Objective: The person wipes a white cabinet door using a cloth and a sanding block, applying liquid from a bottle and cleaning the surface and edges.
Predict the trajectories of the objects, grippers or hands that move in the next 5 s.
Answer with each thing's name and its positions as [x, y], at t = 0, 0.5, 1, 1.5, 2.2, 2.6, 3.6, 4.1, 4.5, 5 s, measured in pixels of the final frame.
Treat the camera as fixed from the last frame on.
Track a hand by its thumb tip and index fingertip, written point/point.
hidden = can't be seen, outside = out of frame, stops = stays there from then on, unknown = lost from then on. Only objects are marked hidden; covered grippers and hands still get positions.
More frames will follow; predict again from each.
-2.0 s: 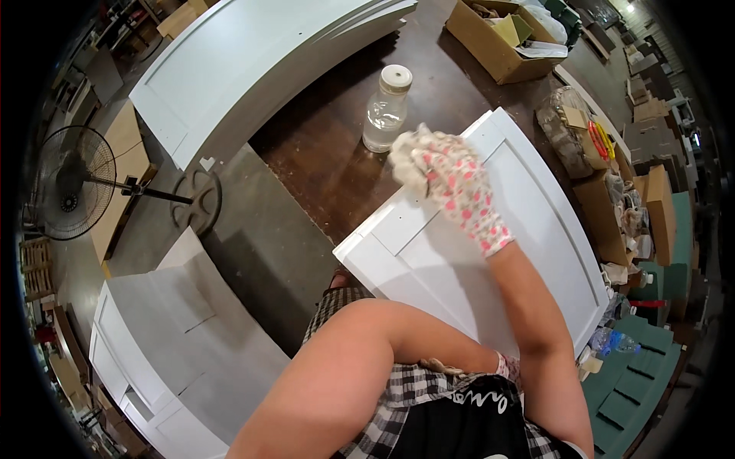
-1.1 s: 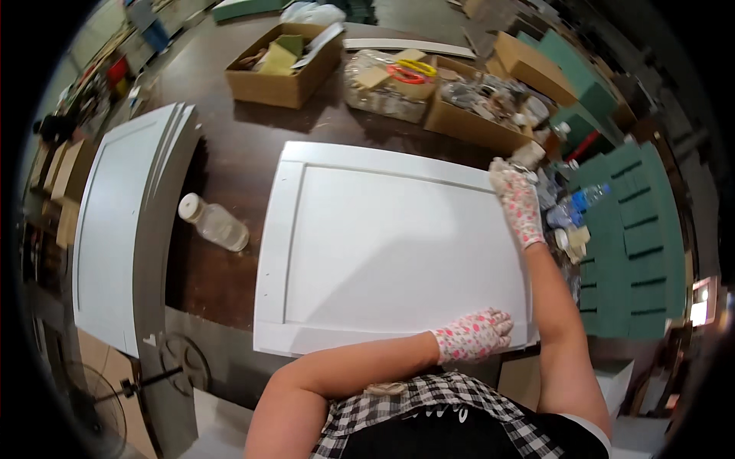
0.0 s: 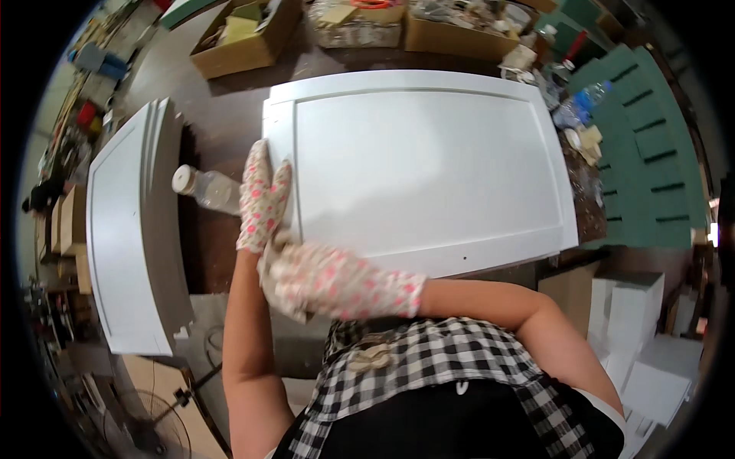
white cabinet door: [419, 166] [422, 179] [421, 161] [441, 93] [425, 208] [419, 211] [415, 180] [425, 172] [433, 163] [440, 180]
crumpled beige cloth: [281, 275] [578, 210] [562, 150] [595, 143] [568, 164] [562, 161] [573, 154] [578, 149] [269, 198] [274, 91]
left hand: [286, 165]/[263, 142] [274, 169]/[265, 143] [269, 175]/[256, 147] [126, 157]/[126, 135] [245, 256]/[267, 237] [233, 256]/[249, 230] [244, 226]/[241, 201] [299, 230]/[259, 200] [318, 228]/[285, 205] [316, 228]/[272, 203]
right hand: [311, 293]/[294, 281] [587, 212]/[590, 202] [573, 138]/[566, 135] [622, 141]/[619, 123] [556, 245]/[551, 237] [547, 265]/[543, 258] [555, 210]/[551, 204] [592, 145]/[584, 134] [292, 202]/[278, 183] [270, 89]/[280, 91]

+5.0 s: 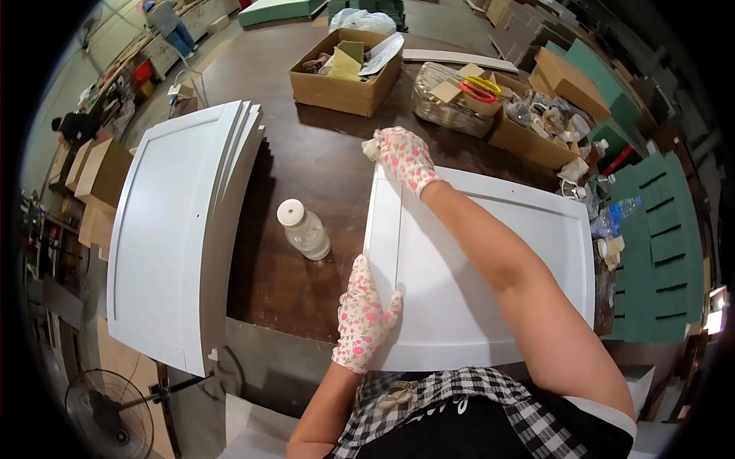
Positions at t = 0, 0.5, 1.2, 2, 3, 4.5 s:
crumpled beige cloth: [374, 149] [427, 257] [522, 300] [518, 301] [516, 303] [527, 304]
gray sanding block: hidden hidden [580, 289] [582, 276] [596, 275] [596, 275]
left hand: [392, 295]/[355, 260] [387, 291]/[359, 246] [518, 297]/[532, 281] [516, 294]/[529, 277] [513, 296]/[528, 278] [525, 300]/[534, 284]
right hand: [373, 147]/[378, 151] [435, 257]/[426, 247] [576, 294]/[571, 297] [577, 284]/[586, 275] [575, 310]/[580, 309] [571, 233]/[568, 224]

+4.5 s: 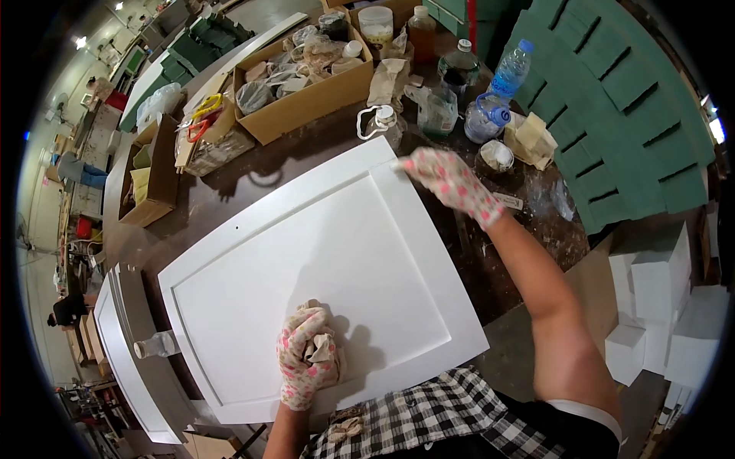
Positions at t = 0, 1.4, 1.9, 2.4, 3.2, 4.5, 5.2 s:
crumpled beige cloth: [323, 345] [320, 349] [320, 345] [305, 335] [311, 328] [327, 332] [322, 346]
small dark scraper blade: hidden hidden hidden hidden hidden [435, 350] [383, 167]
left hand: [328, 337]/[324, 316] [324, 340]/[320, 322] [316, 330]/[314, 313] [311, 331]/[307, 305] [314, 324]/[307, 293] [331, 323]/[333, 303] [332, 342]/[332, 322]
right hand: [412, 176]/[397, 169] [403, 154]/[386, 151] [453, 255]/[431, 250] [503, 324]/[491, 318] [504, 349]/[497, 330] [450, 357]/[443, 346] [399, 171]/[385, 160]

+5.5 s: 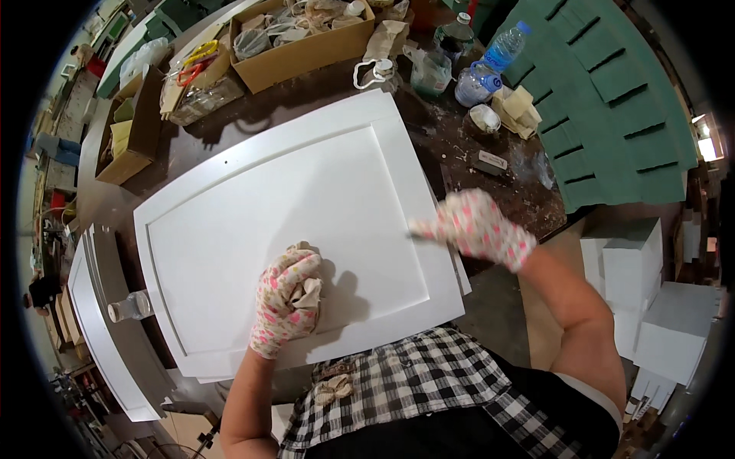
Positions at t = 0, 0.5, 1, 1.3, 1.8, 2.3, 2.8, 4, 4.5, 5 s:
white cabinet door: [293, 235] [295, 234] [285, 236] [269, 243] [238, 256] [231, 260] [223, 258] [224, 257] [222, 262] [227, 249]
crumpled beige cloth: [307, 293] [306, 290] [313, 272] [332, 275] [257, 323] [260, 329] [272, 354] [283, 353] [278, 355] [280, 345]
small dark scraper blade: [416, 235] [428, 276] [395, 123] [446, 260] [239, 245] hidden hidden hidden hidden hidden
left hand: [314, 283]/[316, 261] [310, 272]/[314, 252] [324, 274]/[327, 265] [329, 288]/[335, 258] [269, 338]/[245, 303] [271, 344]/[244, 312] [282, 362]/[254, 340] [290, 354]/[263, 339] [286, 367]/[268, 344] [280, 350]/[266, 331]
right hand: [435, 230]/[412, 223] [448, 269]/[423, 264] [415, 125]/[406, 121] [460, 258]/[442, 254] [253, 259]/[244, 237] [165, 274]/[155, 274] [205, 334]/[179, 335] [211, 349]/[184, 346] [220, 359]/[188, 365] [207, 357]/[201, 345]

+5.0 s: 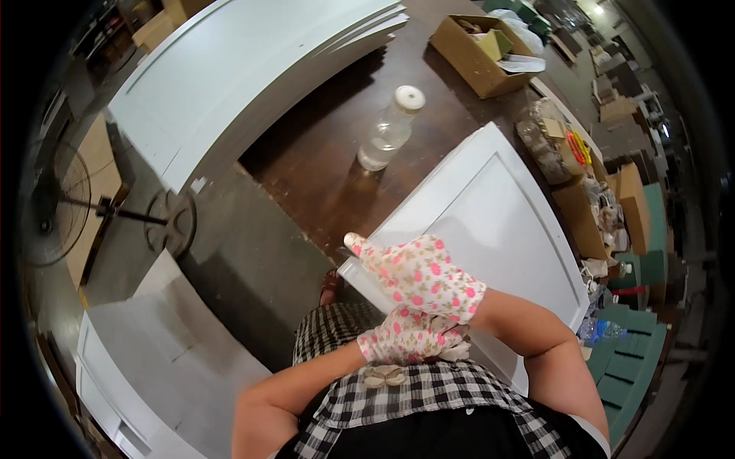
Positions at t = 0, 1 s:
white cabinet door: [482, 241] [488, 260]
right hand: [369, 265]/[359, 240] [444, 167]/[462, 165]

